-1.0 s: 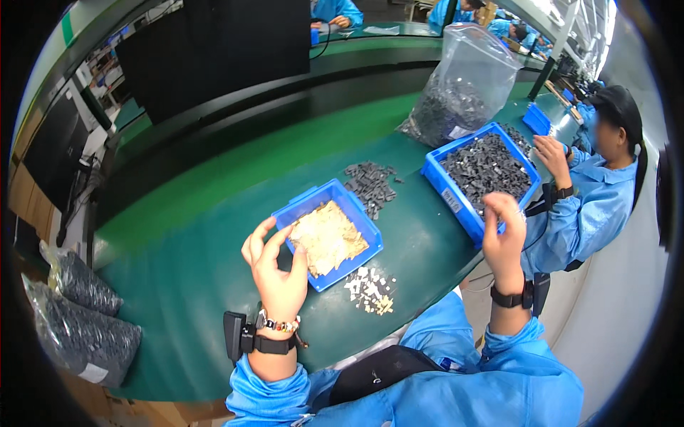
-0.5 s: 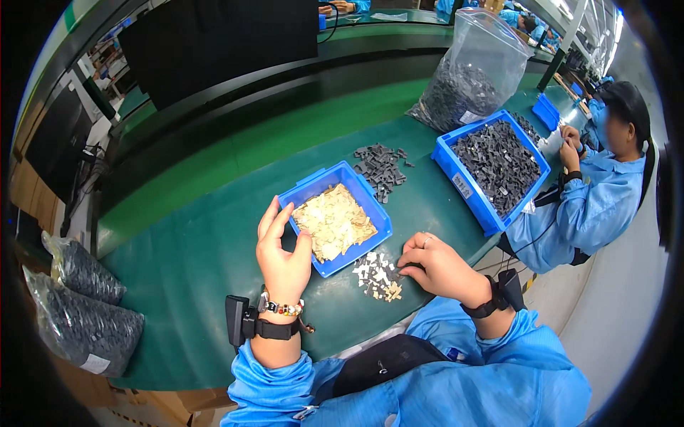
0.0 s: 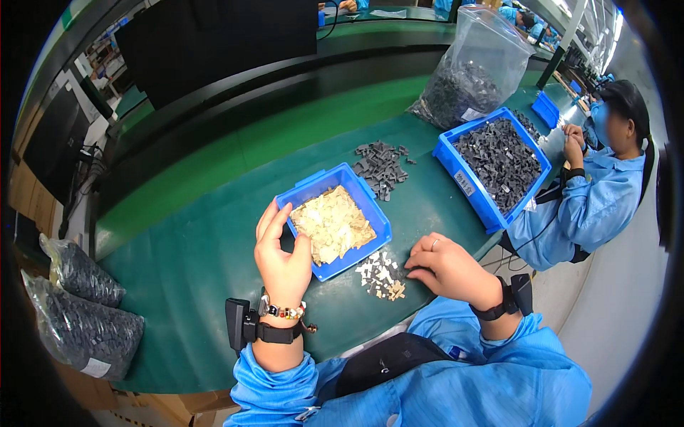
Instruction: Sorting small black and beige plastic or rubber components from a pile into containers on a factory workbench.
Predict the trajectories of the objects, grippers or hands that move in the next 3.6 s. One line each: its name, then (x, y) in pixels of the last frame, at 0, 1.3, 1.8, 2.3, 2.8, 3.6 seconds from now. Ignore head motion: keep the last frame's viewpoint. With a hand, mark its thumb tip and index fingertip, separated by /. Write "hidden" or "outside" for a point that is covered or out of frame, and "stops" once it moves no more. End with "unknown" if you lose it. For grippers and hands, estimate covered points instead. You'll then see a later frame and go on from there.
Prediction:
small black piece with beige backing: hidden hidden (393, 276) (367, 231) (326, 228) (328, 228)
right hand: (414, 276)/(411, 267) (399, 283)/(397, 275) (397, 280)/(395, 271) (380, 233)/(371, 229) (338, 232)/(333, 228) (341, 235)/(337, 231)

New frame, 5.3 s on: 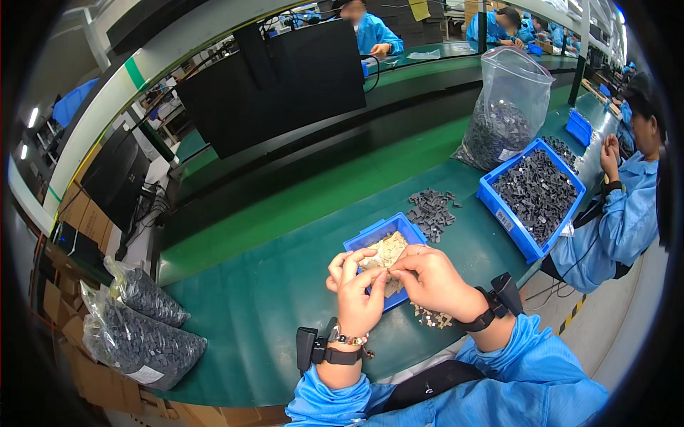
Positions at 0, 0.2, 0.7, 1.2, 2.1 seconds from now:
right hand: (398, 273)/(395, 274) (402, 269)/(399, 270) (406, 264)/(401, 261) (399, 275)/(406, 265) (462, 215)/(458, 198)

